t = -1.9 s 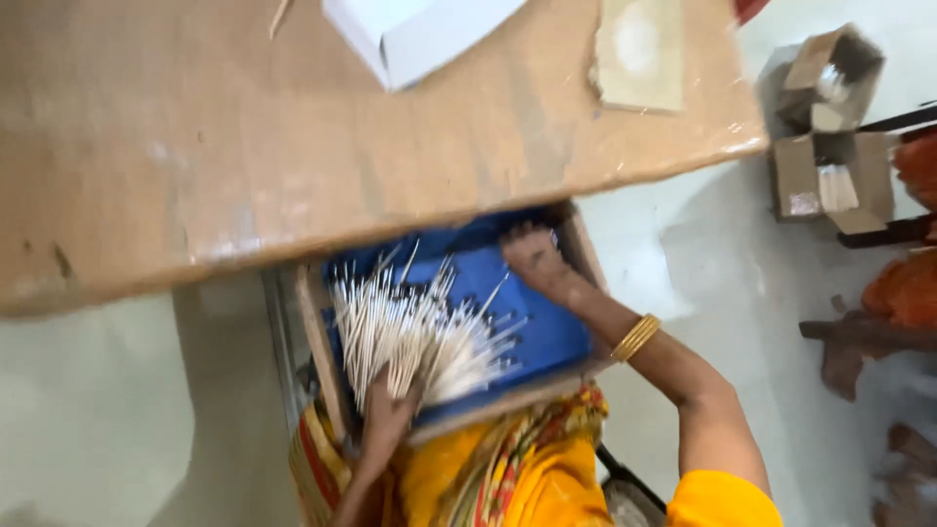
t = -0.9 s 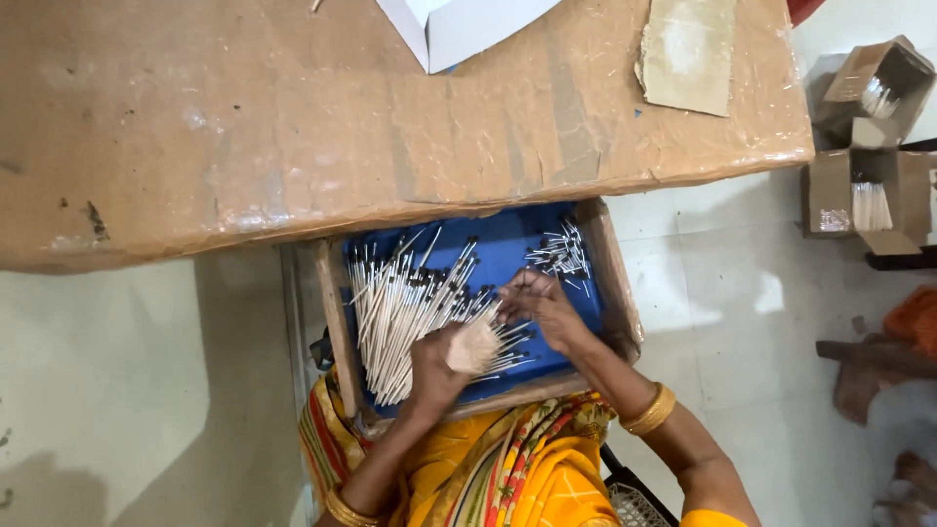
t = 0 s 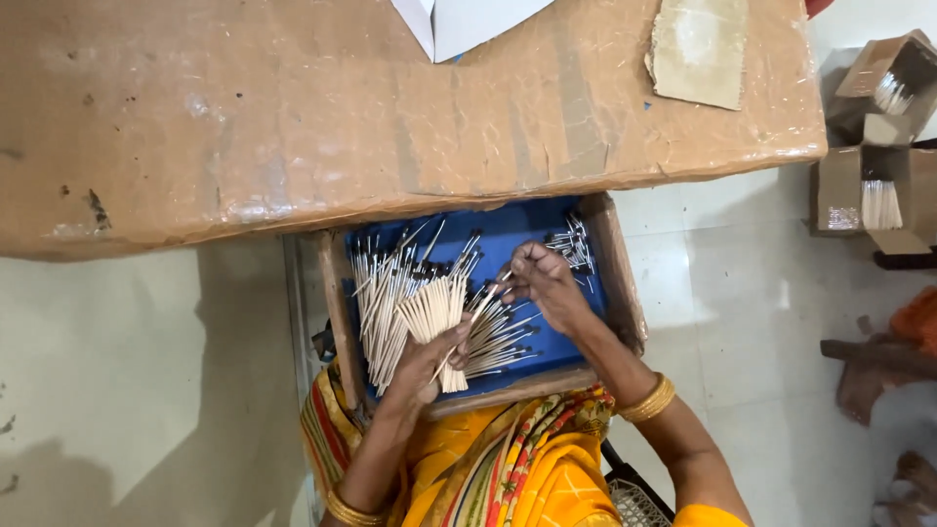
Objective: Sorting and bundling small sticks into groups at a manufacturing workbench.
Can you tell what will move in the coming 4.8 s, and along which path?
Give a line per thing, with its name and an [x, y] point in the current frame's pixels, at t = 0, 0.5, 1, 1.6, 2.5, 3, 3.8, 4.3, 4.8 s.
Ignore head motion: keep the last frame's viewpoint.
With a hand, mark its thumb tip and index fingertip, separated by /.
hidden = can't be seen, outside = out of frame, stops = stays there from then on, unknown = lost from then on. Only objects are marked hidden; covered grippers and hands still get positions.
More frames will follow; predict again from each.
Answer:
bundle of wooden sticks: [438, 325] [468, 357] [437, 339] [446, 317] [460, 318] [469, 351] [450, 321] [443, 340] [442, 327]
left hand: [464, 329]/[470, 318] [461, 364]/[460, 338] [445, 355]/[441, 332] [473, 320]/[476, 313] [492, 325]/[490, 316] [455, 357]/[457, 333] [476, 326]/[484, 318] [455, 350]/[454, 336] [469, 333]/[460, 319]
right hand: [516, 260]/[513, 264] [516, 304]/[516, 306] [563, 255]/[551, 242] [566, 246]/[561, 224] [536, 275]/[532, 277] [528, 269]/[528, 271] [524, 269]/[525, 271] [545, 268]/[538, 255] [540, 235]/[541, 228]

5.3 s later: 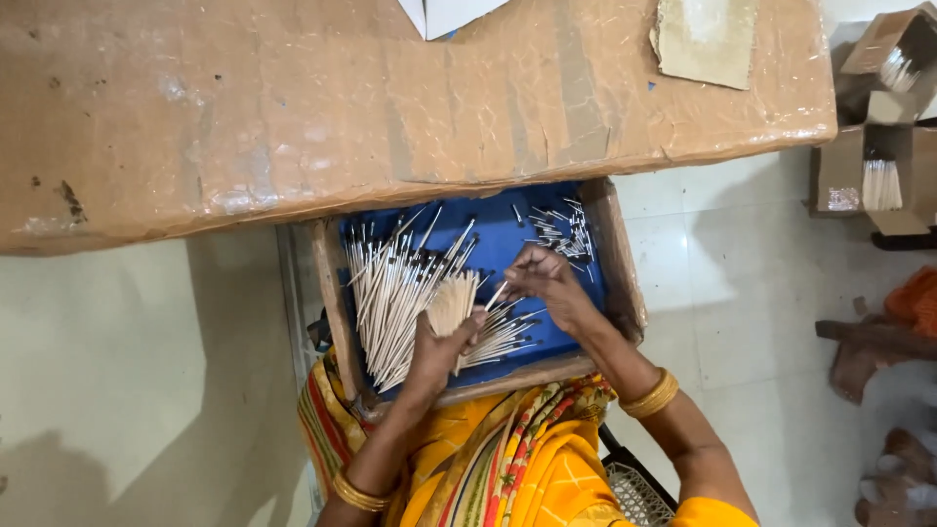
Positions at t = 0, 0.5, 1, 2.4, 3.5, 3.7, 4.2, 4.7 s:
bundle of wooden sticks: [452, 306] [420, 324] [443, 313] [446, 311] [440, 322] [453, 332] [422, 327] [444, 321]
left hand: [478, 324]/[478, 314] [438, 341]/[436, 328] [470, 318]/[474, 309] [475, 316]/[467, 308] [470, 321]/[471, 321] [466, 338]/[466, 329] [437, 338]/[431, 317] [472, 323]/[476, 318]
right hand: [511, 274]/[514, 275] [511, 225]/[511, 212] [516, 261]/[511, 264] [514, 264]/[513, 269] [510, 271]/[509, 276] [496, 288]/[495, 293] [523, 233]/[525, 226] [511, 275]/[513, 278]

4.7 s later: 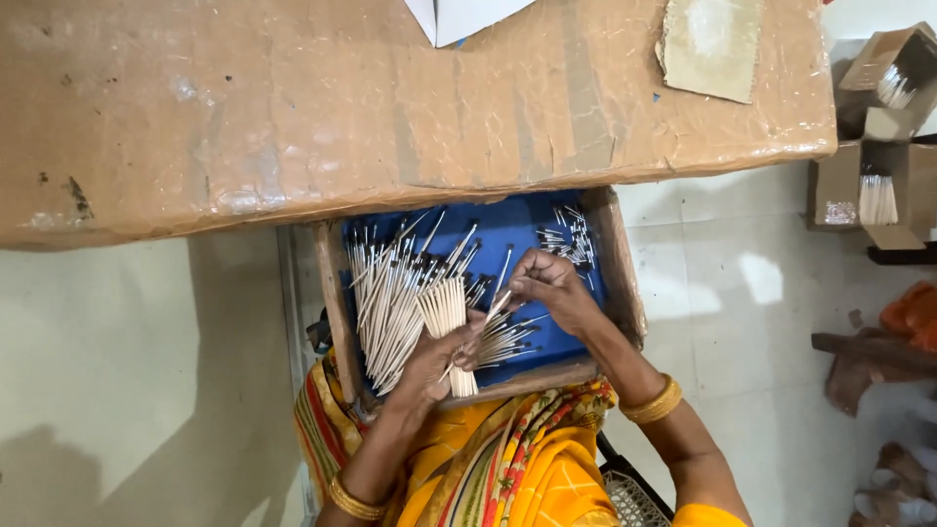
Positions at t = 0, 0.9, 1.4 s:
left hand: [476, 324]/[480, 320] [461, 321]/[458, 316] [479, 322]/[485, 313]
right hand: [516, 277]/[517, 279] [554, 220]/[551, 207] [527, 259]/[524, 263]

